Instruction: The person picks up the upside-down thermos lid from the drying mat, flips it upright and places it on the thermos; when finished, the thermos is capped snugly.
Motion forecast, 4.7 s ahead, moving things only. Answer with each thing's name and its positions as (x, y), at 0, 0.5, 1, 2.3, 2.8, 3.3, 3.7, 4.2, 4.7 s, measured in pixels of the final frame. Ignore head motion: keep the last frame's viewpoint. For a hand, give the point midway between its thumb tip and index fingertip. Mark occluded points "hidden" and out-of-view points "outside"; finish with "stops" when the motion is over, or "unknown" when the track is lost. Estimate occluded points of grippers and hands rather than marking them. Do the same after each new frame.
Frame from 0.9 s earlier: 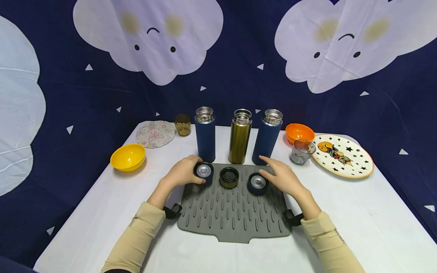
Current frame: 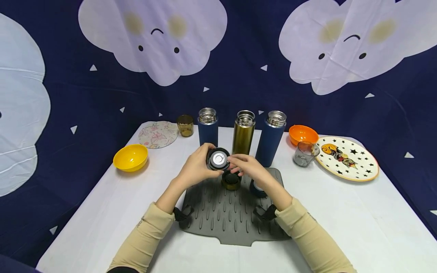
navy thermos lid with dark top: (218, 159) (216, 158) (216, 157) (205, 108) (207, 111) stops
left hand: (220, 160) (218, 158) (213, 153) (206, 107) (209, 108) (207, 111) (205, 112) (203, 108) (203, 109)
right hand: (230, 157) (227, 158) (223, 162) (211, 124) stops

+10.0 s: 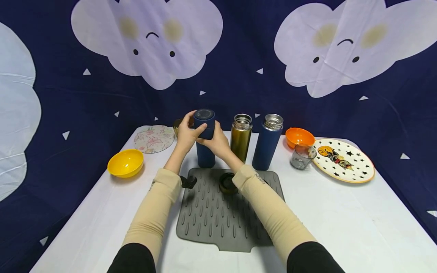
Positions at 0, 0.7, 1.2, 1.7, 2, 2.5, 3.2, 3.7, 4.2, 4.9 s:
gold thermos lid: (228, 183) (228, 183) (228, 183) (228, 183) (228, 183) (228, 183) (230, 183) (229, 161) (232, 158) (234, 157)
left hand: (202, 117) (205, 116) (204, 117) (204, 121) (200, 135) (227, 174) (232, 181) (232, 162) (235, 158) (230, 154)
right hand: (205, 128) (206, 128) (206, 129) (232, 149) (257, 159) (273, 174) (272, 178) (267, 169) (245, 159) (243, 161)

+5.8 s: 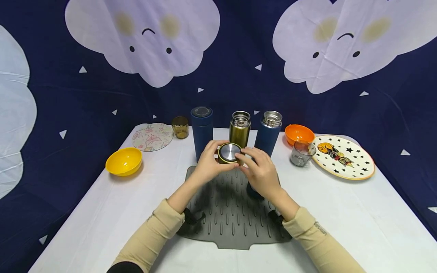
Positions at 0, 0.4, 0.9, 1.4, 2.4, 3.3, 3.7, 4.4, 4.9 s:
gold thermos lid: (229, 153) (237, 120) (240, 113) stops
left hand: (233, 151) (239, 117) (242, 109) (243, 111) (239, 114) stops
right hand: (239, 158) (245, 137) (242, 128) stops

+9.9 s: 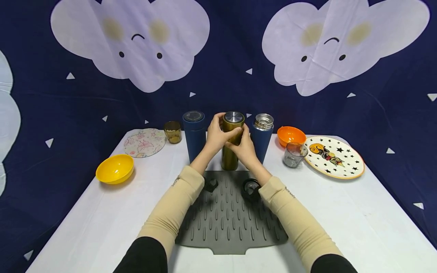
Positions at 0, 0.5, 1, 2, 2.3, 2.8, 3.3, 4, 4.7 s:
navy thermos lid with silver top: (251, 190) (251, 190) (251, 190) (253, 189) (252, 177) (250, 166) (251, 164) (249, 163) (269, 130)
left hand: (233, 120) (231, 122) (247, 166) (254, 189) (253, 177) (252, 165) (251, 160) (251, 161) (270, 129)
right hand: (235, 131) (253, 154) (270, 174) (268, 180) (267, 178) (262, 168) (261, 166) (258, 169) (268, 136)

